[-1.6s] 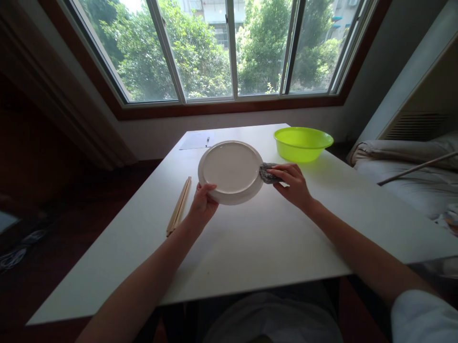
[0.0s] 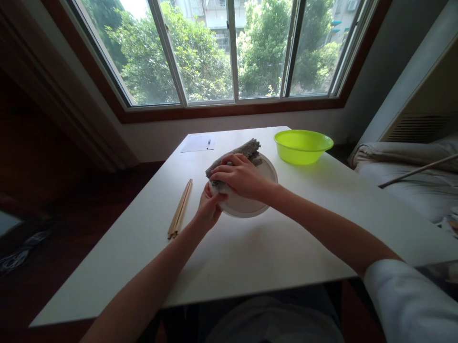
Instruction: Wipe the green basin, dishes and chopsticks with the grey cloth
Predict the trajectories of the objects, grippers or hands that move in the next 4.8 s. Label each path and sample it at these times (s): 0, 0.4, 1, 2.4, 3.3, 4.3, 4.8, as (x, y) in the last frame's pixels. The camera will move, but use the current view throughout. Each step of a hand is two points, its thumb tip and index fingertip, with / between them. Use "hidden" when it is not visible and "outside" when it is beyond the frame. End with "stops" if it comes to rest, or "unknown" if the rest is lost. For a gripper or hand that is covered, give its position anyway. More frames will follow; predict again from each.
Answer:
large white plate: (244, 186) (241, 184) (237, 184) (233, 181) (235, 181) (233, 184) (237, 187)
grey cloth: (233, 158) (241, 156) (251, 153) (250, 190) (264, 192) (253, 173) (235, 172)
left hand: (228, 197)/(219, 182) (227, 196)/(218, 181) (217, 186)/(214, 180) (198, 175)/(212, 175) stops
right hand: (220, 181)/(211, 182) (228, 170)/(217, 168) (258, 157)/(246, 149) (242, 213)/(232, 216) (260, 203)/(248, 198) (254, 179)/(242, 171) (229, 177)/(215, 171)

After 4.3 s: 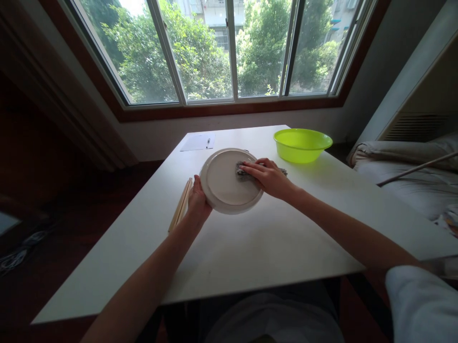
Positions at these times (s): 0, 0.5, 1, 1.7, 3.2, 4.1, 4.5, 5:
grey cloth: (252, 171) (229, 168) (233, 183) (241, 169) (242, 189) (279, 182) (297, 193) (297, 193)
right hand: (253, 176)/(240, 168) (227, 174)/(213, 168) (236, 198)/(226, 203) (249, 174)/(236, 167) (250, 191)/(239, 175) (282, 184)/(278, 177) (268, 180)/(264, 174) (267, 189)/(268, 173)

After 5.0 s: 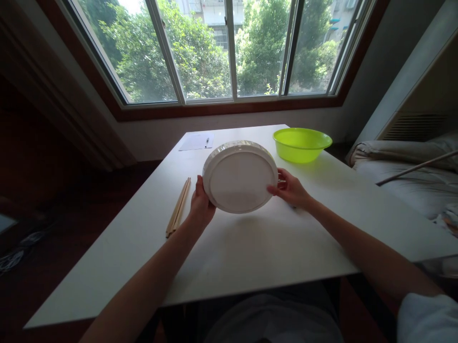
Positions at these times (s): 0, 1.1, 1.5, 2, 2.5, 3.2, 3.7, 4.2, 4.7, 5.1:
large white plate: (240, 177) (234, 178) (236, 178) (247, 178) (257, 178) (305, 165) (323, 170) (338, 175) stops
left hand: (201, 174)/(212, 174) (210, 187)/(213, 175) (213, 188)/(213, 174) (227, 187)/(218, 177) (232, 190)/(227, 183) (284, 176)/(274, 168) unknown
right hand: (268, 189)/(269, 172) (277, 177)/(269, 170) (266, 187)/(263, 178) (275, 180)/(271, 177) (287, 170)/(284, 175) (328, 157)/(323, 159) unknown

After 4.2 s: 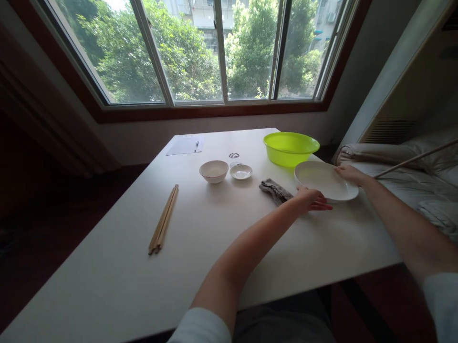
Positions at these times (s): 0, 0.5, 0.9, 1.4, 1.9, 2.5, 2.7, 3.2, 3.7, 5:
white bowl with floral pattern: (214, 171) (214, 171) (214, 171) (214, 171) (214, 171) (214, 171) (214, 171) (208, 173) (222, 183) (230, 203)
right hand: (334, 169)/(335, 175) (333, 170)/(333, 172) (331, 169)/(331, 173) (328, 170)/(329, 171) (327, 171)/(329, 171) (289, 162)/(289, 158) (251, 167)/(249, 163) (227, 176)/(222, 168) (234, 186)/(243, 168) (244, 203)/(251, 185)

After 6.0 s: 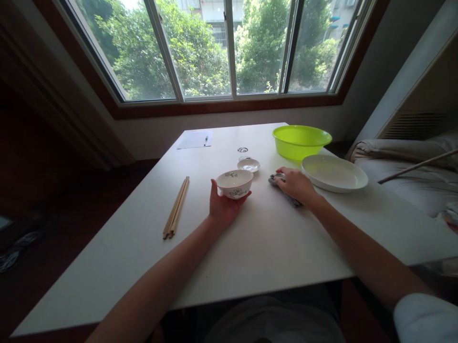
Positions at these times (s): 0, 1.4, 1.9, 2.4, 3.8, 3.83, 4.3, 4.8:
grey cloth: (287, 190) (268, 189) (261, 194) (256, 198) (258, 181) (258, 180) (254, 182) (256, 183)
right hand: (275, 180)/(275, 174) (264, 189)/(256, 172) (260, 194)/(251, 176) (254, 198)/(248, 178) (266, 186)/(254, 178) (266, 186)/(254, 178) (263, 187)/(250, 181) (264, 186)/(250, 186)

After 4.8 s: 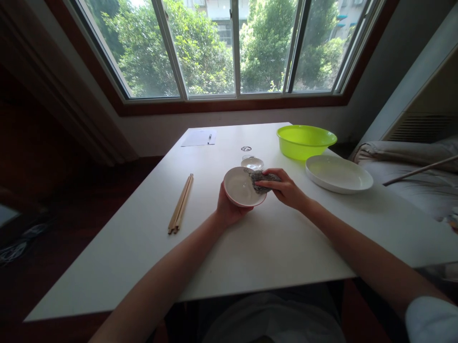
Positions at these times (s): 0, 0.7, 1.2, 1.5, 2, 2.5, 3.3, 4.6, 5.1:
grey cloth: (263, 181) (255, 177) (247, 178) (240, 174) (228, 189) (238, 201) (243, 190) (244, 197) (246, 192)
white bowl with floral pattern: (245, 187) (250, 197) (250, 199) (247, 195) (240, 189) (234, 183) (243, 183) (243, 189) (243, 189)
left hand: (230, 177)/(250, 177) (240, 181)/(257, 189) (240, 182)/(258, 189) (235, 179)/(252, 181) unknown
right hand: (270, 184)/(256, 184) (256, 180)/(245, 184) (247, 185)/(235, 192) (247, 176)/(229, 176) (237, 190)/(221, 188) (249, 197)/(233, 207) (253, 193)/(247, 191) (243, 213)/(242, 207) (251, 204)/(247, 205)

